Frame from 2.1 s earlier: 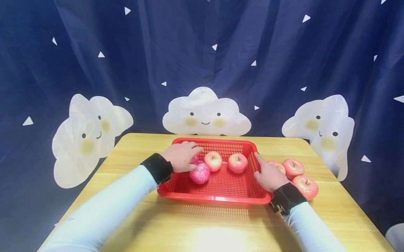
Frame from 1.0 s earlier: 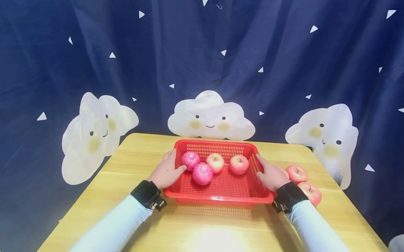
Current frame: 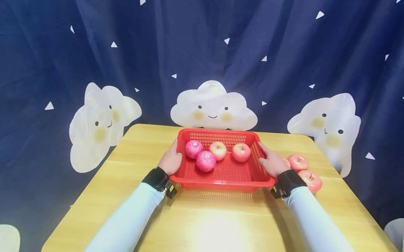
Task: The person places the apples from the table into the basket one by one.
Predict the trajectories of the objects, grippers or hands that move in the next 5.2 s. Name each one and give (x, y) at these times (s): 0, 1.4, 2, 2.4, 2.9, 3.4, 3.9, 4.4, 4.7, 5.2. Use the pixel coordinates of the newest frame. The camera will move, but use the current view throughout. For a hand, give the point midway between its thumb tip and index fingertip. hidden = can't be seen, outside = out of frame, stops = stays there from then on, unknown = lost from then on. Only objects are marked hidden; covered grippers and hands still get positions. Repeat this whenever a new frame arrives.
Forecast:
purple-red onion: hidden (287, 184) (286, 181) (284, 180) (285, 171) (273, 153) (241, 153) (234, 158) (231, 161) (229, 162)
right hand: (259, 151) (278, 157) (278, 178) (277, 181) (279, 171) (268, 151) (238, 155) (228, 160) (224, 162) (223, 164)

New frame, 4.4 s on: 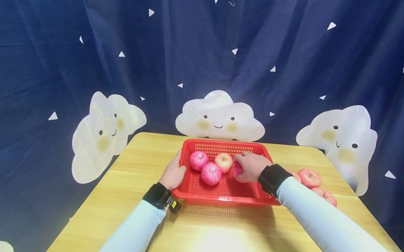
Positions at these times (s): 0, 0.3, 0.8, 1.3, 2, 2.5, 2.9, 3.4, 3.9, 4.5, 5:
red apple: (292, 179) (292, 179) (292, 179) (292, 179) (292, 179) (292, 179) (292, 179) (292, 179) (285, 177) (285, 175) (282, 175)
right hand: (235, 172) (231, 174) (230, 176) (230, 177) (240, 163) (268, 162) (280, 170) (287, 176) (283, 178) (278, 180) (277, 181)

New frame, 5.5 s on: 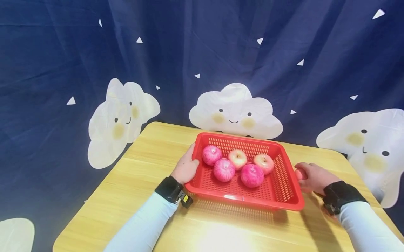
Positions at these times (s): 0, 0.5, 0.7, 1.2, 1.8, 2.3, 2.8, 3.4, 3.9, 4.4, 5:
red apple: (302, 177) (308, 163) (305, 159) (274, 156) (236, 162) (215, 175) (208, 182) stops
right hand: (295, 179) (300, 164) (298, 160) (268, 158) (231, 167) (212, 181) (207, 184) (206, 186) (214, 178) (239, 172) (276, 170)

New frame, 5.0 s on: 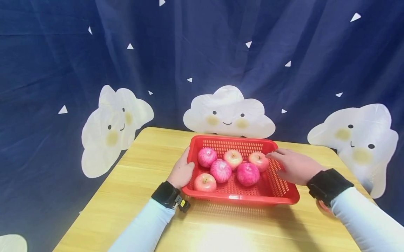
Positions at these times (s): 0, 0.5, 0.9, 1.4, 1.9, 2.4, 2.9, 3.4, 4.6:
red apple: (320, 180) (320, 180) (320, 180) (320, 180) (319, 179) (312, 164) (296, 158) (275, 175) (264, 188)
right hand: (271, 168) (294, 168) (310, 171) (315, 176) (311, 178) (305, 164) (291, 160) (272, 177) (261, 191)

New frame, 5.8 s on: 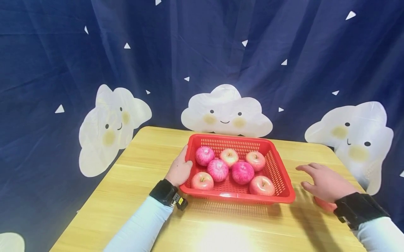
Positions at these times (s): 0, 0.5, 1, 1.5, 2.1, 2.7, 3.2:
red apple: (328, 200) (326, 198) (325, 197) (315, 179) (271, 170) (237, 179) (231, 183)
right hand: (298, 178) (320, 192) (321, 194) (311, 177) (267, 170) (233, 180) (227, 187)

